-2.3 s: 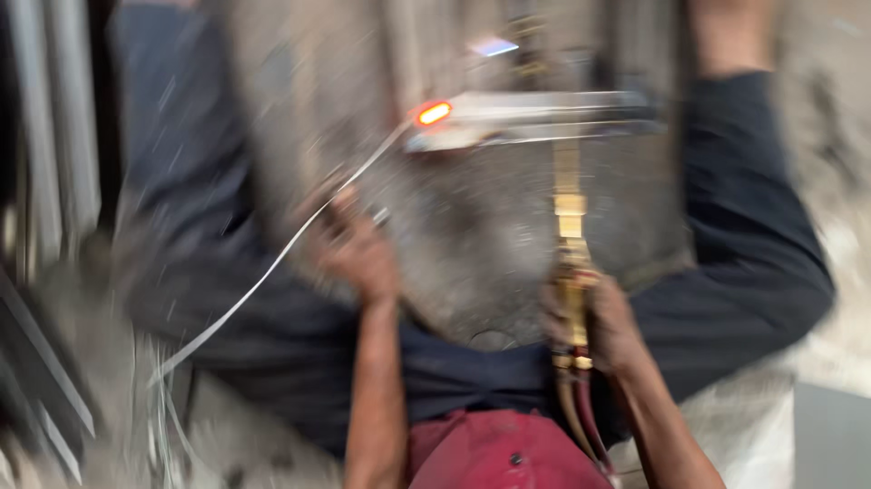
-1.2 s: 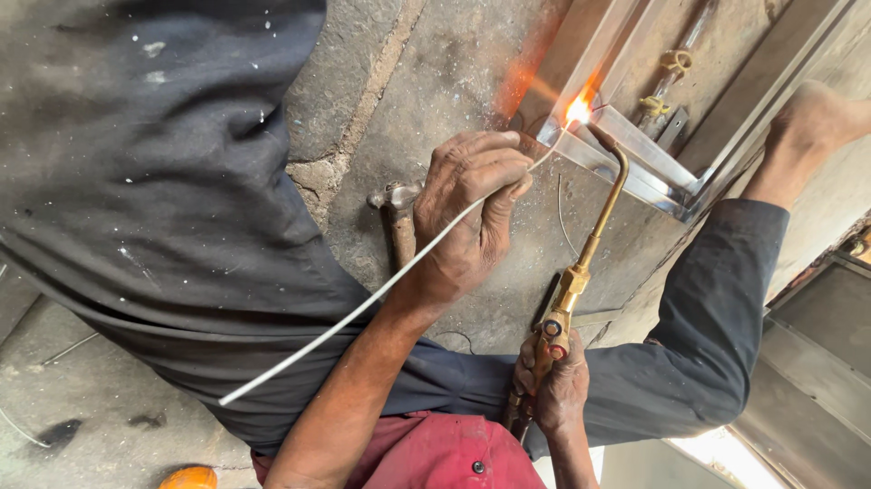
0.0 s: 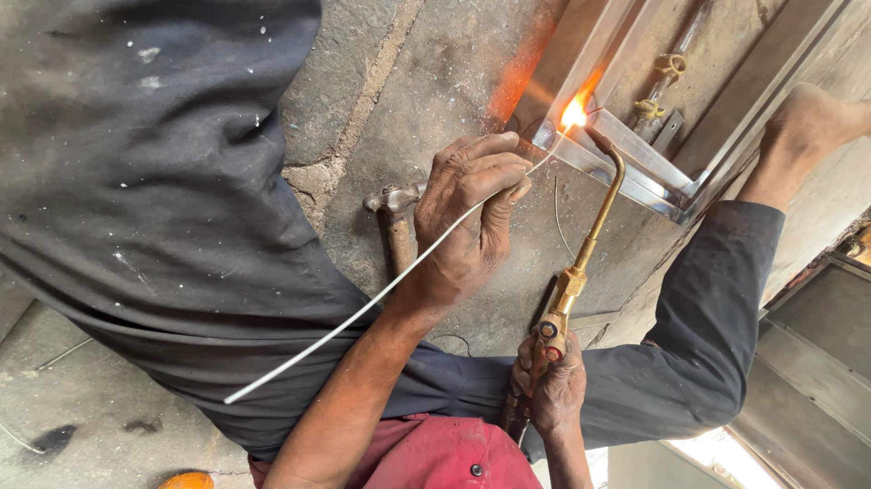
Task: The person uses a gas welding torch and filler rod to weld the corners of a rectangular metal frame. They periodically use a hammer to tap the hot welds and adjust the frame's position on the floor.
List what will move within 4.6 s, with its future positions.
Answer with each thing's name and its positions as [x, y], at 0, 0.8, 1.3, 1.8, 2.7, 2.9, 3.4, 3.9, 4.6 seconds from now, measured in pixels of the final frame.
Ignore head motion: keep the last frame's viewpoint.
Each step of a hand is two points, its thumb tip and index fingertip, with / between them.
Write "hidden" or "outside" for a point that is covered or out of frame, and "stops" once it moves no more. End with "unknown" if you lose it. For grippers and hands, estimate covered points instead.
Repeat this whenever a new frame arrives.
brass gas welding torch: [570, 283] [571, 282] [570, 280] [567, 281] [562, 282] [559, 283] [633, 284] [530, 260] [516, 266]
thin filler rod: [406, 272] [413, 269] [418, 263] [421, 263] [448, 291] [443, 294] [394, 264] [435, 252] [441, 235]
left hand: [526, 184]/[518, 172] [527, 182]/[521, 172] [528, 178]/[522, 167] [529, 180]/[525, 167] [533, 199]/[527, 187] [545, 189]/[537, 174] [453, 208]/[440, 189] [478, 196]/[487, 190] [485, 187]/[495, 176]
right hand: [559, 341]/[539, 329] [571, 353]/[541, 327] [573, 356]/[539, 325] [571, 354]/[537, 326] [568, 357]/[533, 329] [559, 351]/[532, 330] [642, 339]/[592, 314] [567, 308]/[520, 303] [563, 316]/[509, 312]

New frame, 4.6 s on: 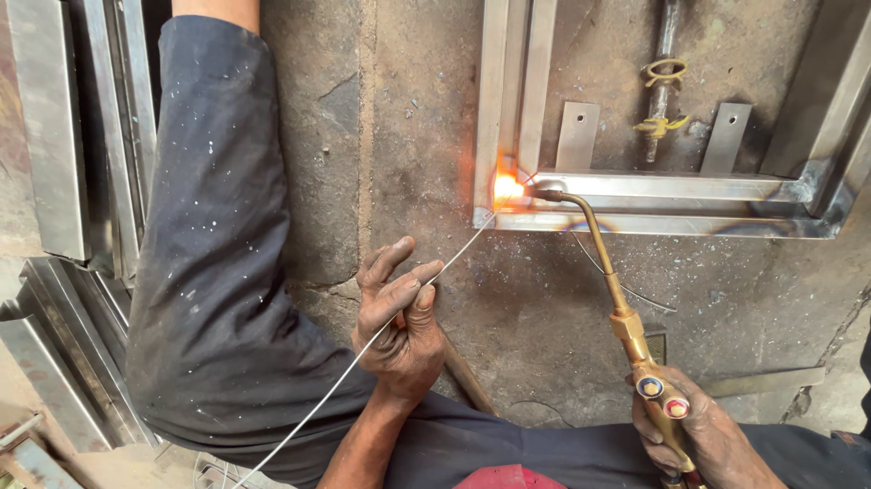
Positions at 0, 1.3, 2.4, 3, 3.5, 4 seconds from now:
brass gas welding torch: [626, 325] [623, 328] [618, 331] [617, 329] [619, 332] [607, 332]
thin filler rod: [363, 350] [368, 340] [369, 340] [373, 332] [374, 332] [380, 326]
left hand: [432, 287]/[414, 285] [430, 288]/[415, 283] [431, 279]/[426, 262] [429, 282]/[416, 273] stops
right hand: [699, 391]/[635, 382] [699, 387]/[632, 381] [694, 391]/[626, 387] [692, 394]/[625, 384] [698, 399]/[628, 389] [687, 391]/[620, 392]

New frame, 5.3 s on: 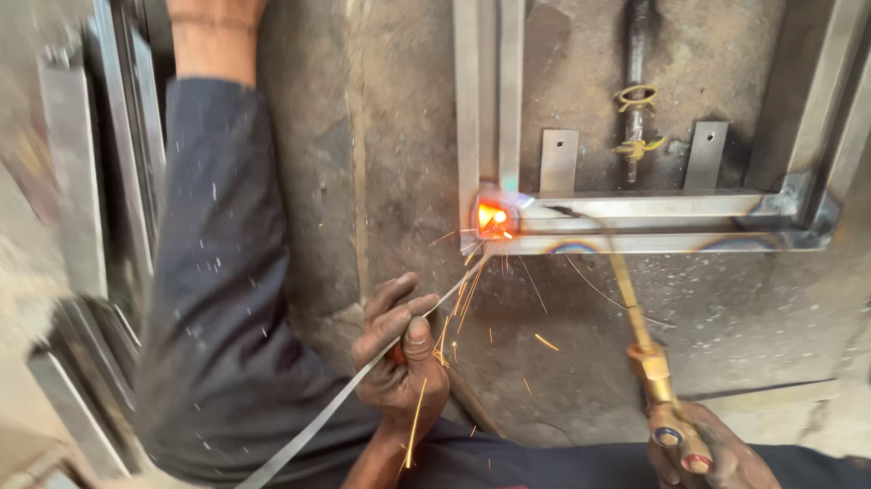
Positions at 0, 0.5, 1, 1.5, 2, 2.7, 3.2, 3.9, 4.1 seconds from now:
brass gas welding torch: [649, 361] [729, 337] [721, 330] [726, 332] [726, 329] [734, 343] [568, 356] stops
thin filler rod: [370, 367] [790, 415] [811, 426] [813, 432] [797, 419] [773, 445] [667, 445] stops
left hand: [421, 319]/[408, 308] [699, 428]/[722, 399] [682, 424]/[700, 380] [683, 425]/[702, 379] [681, 420]/[701, 378] [664, 435]/[677, 399] [552, 432]/[582, 403] stops
right hand: [732, 430]/[656, 400] [854, 449]/[786, 405] [830, 429]/[764, 406] [841, 427]/[772, 399] [835, 425]/[774, 396] [787, 412]/[715, 402] [612, 432]/[563, 417] [617, 439]/[565, 401] [613, 440]/[561, 402]

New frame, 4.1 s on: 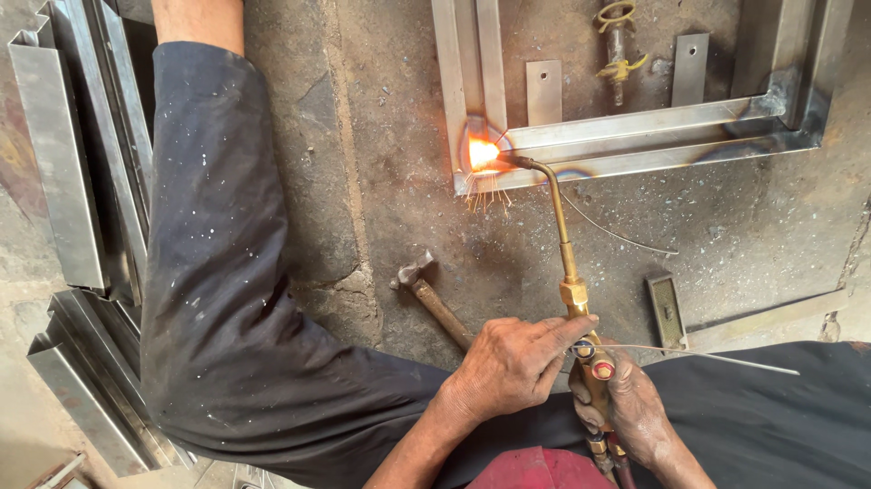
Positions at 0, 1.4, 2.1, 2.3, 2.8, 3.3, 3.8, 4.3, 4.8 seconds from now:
brass gas welding torch: [574, 293] [572, 295] [838, 213] [801, 223] [797, 231] [800, 223] [800, 224] [787, 232] [736, 222]
thin filler rod: [680, 352] [673, 353] [806, 314] [839, 296] [829, 296] [834, 286] [852, 284] [847, 294] [808, 223]
left hand: [565, 354]/[589, 319] [561, 356]/[590, 320] [768, 318]/[784, 259] [740, 313]/[749, 256] [726, 309]/[734, 253] [728, 309]/[737, 249] [735, 311]/[742, 249] [724, 315]/[737, 256] [711, 323]/[715, 253]
right hand: [628, 361]/[574, 342] [627, 361]/[573, 344] outside outside outside outside outside outside [857, 301]/[756, 278]

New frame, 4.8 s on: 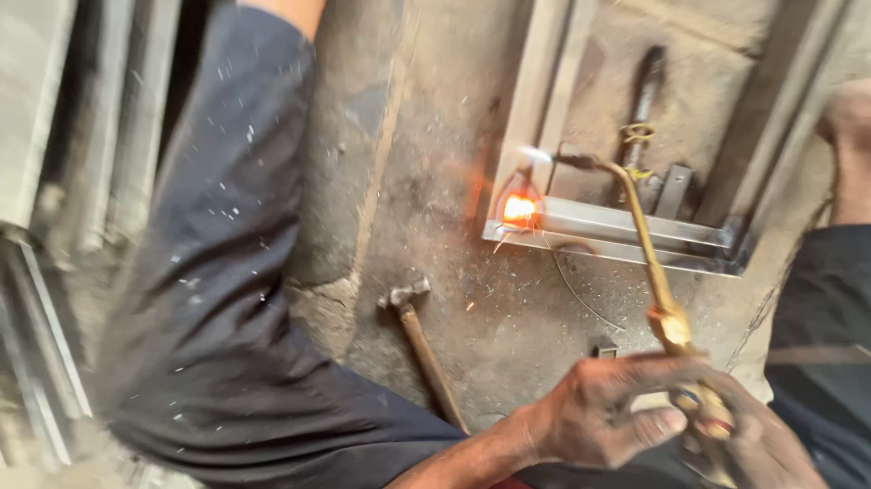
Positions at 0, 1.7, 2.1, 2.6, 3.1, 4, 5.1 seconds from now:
brass gas welding torch: [668, 325] hidden outside outside [178, 479] outside [526, 459]
thin filler rod: [762, 356] hidden outside outside outside outside hidden
wooden-handled hammer: [426, 360] [692, 304] [658, 284] [621, 298] [642, 308] [666, 444] [663, 270]
right hand: [746, 409]/[669, 371] [638, 308]/[665, 277] [628, 297]/[645, 244] [597, 315]/[616, 258] [600, 288]/[627, 238] [606, 425]/[637, 376] [624, 304]/[623, 245]

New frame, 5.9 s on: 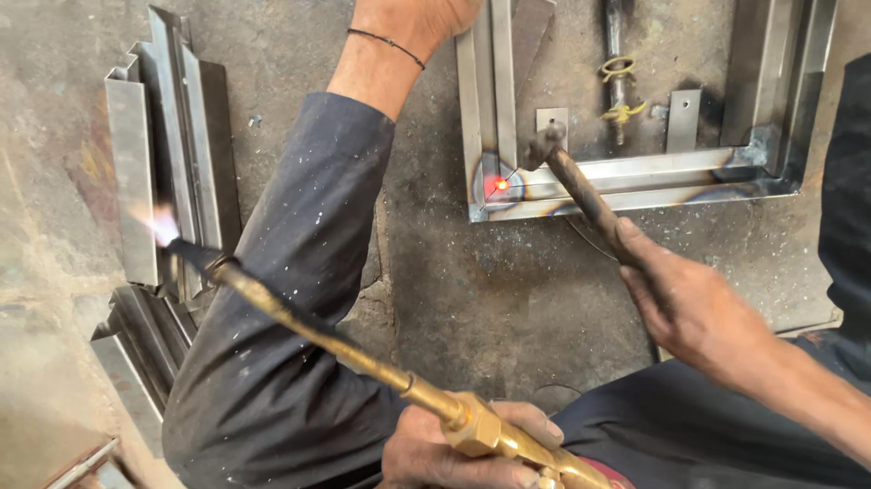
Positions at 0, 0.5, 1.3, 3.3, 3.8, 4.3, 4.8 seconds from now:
brass gas welding torch: [471, 425] [466, 430] [428, 469] [766, 266] [742, 316] [736, 285] [728, 283]
thin filler rod: hidden hidden [468, 421] [374, 324] [409, 327] [401, 329] [392, 330]
wooden-handled hammer: [606, 220] [602, 246] [655, 221] [579, 361] stops
left hand: [476, 479]/[521, 469] outside/[519, 474] outside/[505, 480] [468, 315]/[485, 291] [439, 294]/[423, 281] [452, 262]/[436, 253] [446, 259]/[432, 250]
right hand: [620, 282]/[614, 215] [623, 301]/[621, 256] [652, 306]/[653, 255] [806, 353]/[758, 330] [847, 361]/[816, 382] [844, 322]/[807, 366] [835, 320]/[802, 366]

